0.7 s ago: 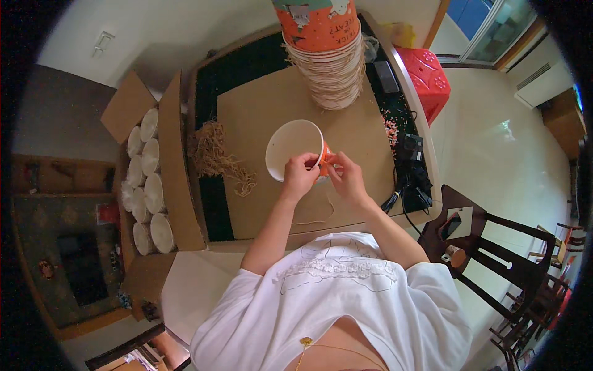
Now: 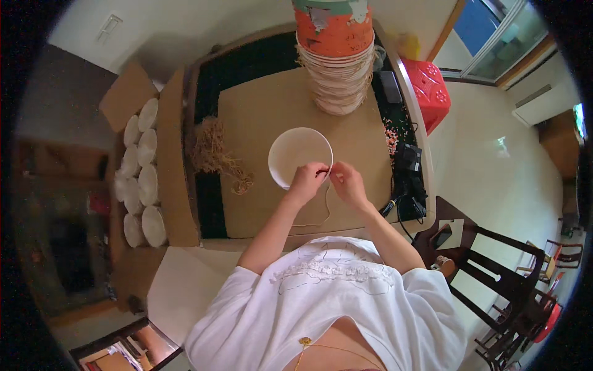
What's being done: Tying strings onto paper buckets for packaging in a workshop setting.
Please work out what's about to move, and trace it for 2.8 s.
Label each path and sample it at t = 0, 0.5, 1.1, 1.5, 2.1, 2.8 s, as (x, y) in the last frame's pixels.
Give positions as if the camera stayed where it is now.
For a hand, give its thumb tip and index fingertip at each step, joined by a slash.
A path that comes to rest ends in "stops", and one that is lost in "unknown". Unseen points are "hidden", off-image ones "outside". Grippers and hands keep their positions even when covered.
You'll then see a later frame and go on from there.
orange paper bucket with white interior: (300, 158) (305, 165) (307, 160) (309, 140) (298, 155) (294, 160)
piece of beige twine: (327, 204) (304, 211) (317, 208) (313, 187) (319, 175) (313, 173)
left hand: (326, 171)/(328, 167) (315, 162)/(319, 162) (325, 175)/(322, 171) (309, 191)/(301, 184) (316, 177)/(312, 177) (312, 181)/(319, 175)
right hand: (331, 175)/(331, 170) (319, 197)/(317, 188) (328, 169)/(333, 168) (317, 160)/(321, 162) (321, 168)/(323, 168) (318, 161)/(319, 163)

